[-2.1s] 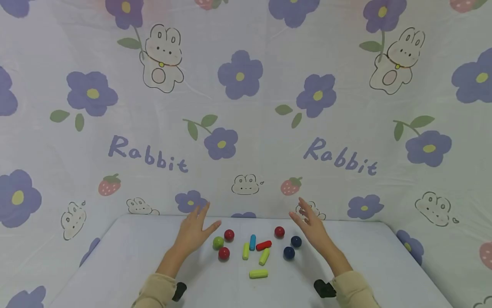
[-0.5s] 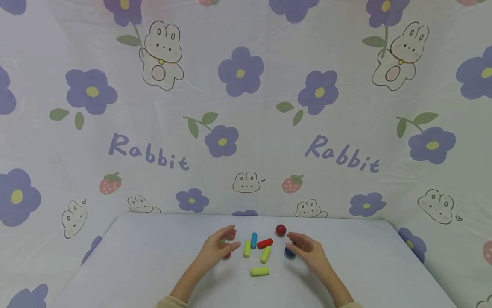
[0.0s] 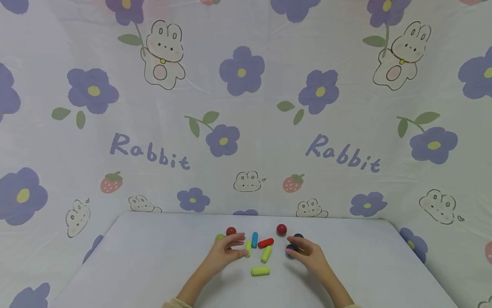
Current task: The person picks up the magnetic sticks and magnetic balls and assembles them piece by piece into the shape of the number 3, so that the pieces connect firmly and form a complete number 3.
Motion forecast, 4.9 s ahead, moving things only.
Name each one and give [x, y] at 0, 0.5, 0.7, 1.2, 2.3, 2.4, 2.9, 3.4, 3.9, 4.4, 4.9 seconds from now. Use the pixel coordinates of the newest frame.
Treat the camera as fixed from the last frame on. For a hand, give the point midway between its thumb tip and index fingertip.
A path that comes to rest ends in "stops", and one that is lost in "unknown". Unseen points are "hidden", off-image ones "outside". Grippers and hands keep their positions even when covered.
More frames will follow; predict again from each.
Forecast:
dark blue magnetic ball: [291, 251] [292, 249] [292, 249] [292, 250] [293, 250] [293, 250] [290, 252] [284, 255] [280, 261] [277, 266] [275, 269]
left hand: [251, 235] [257, 244] [258, 247] [259, 254] [259, 259] stops
right hand: [288, 235] [289, 238] [289, 238] [291, 239] [292, 239] [292, 239] [290, 240] [285, 243] [281, 249] [279, 252] [277, 255]

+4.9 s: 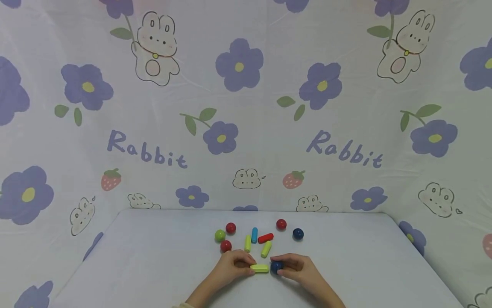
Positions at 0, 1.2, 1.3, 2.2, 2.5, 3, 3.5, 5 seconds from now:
red magnetic ball: [226, 246] [226, 246] [226, 246] [226, 246] [226, 246] [226, 248] [228, 251] [244, 261]
left hand: [258, 256] [260, 259] [259, 258] [244, 233] [238, 231] [236, 236] [238, 240] [253, 250]

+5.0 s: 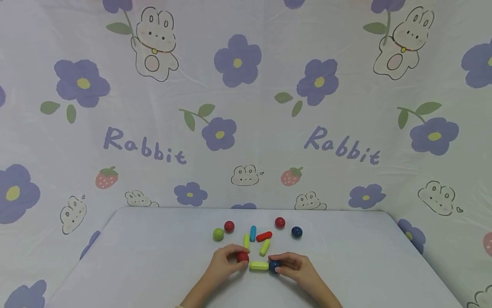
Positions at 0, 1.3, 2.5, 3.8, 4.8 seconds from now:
left hand: [252, 247] [255, 251] [264, 254] stops

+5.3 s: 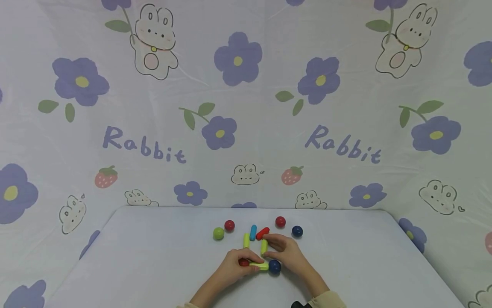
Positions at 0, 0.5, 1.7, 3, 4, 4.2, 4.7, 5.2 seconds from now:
yellow magnetic stick: [264, 247] [266, 247] [273, 250] stops
right hand: [267, 236] [269, 236] [277, 239] [277, 238] [277, 235] [281, 230] [292, 220] [294, 223]

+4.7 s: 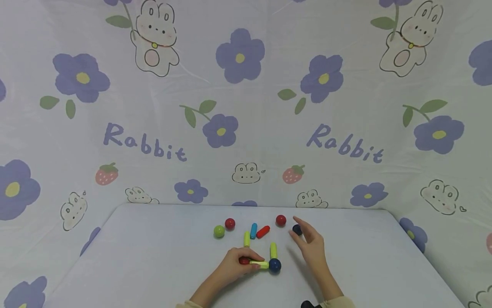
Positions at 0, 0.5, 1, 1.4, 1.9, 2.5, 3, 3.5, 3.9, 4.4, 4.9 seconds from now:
dark blue magnetic ball: [298, 229] [298, 230] [294, 232] [291, 235] [286, 234] [279, 232] [274, 235] stops
left hand: [265, 252] [265, 252] [264, 253] [264, 253] [264, 252] [265, 251] [264, 251] [264, 251] [266, 249] [271, 246] [275, 250]
right hand: [292, 218] [294, 221] [292, 224] [290, 226] [286, 226] [281, 224] [276, 226] stops

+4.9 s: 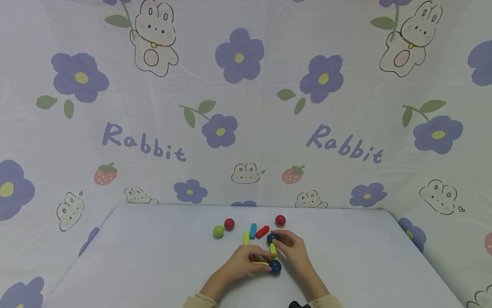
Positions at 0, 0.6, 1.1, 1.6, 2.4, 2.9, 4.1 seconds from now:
red magnetic stick: [262, 232] [262, 232] [262, 232] [262, 231] [264, 230] [267, 227] [271, 226]
right hand: [275, 228] [271, 223] [266, 222] [264, 223] [267, 221] [269, 217] [273, 217]

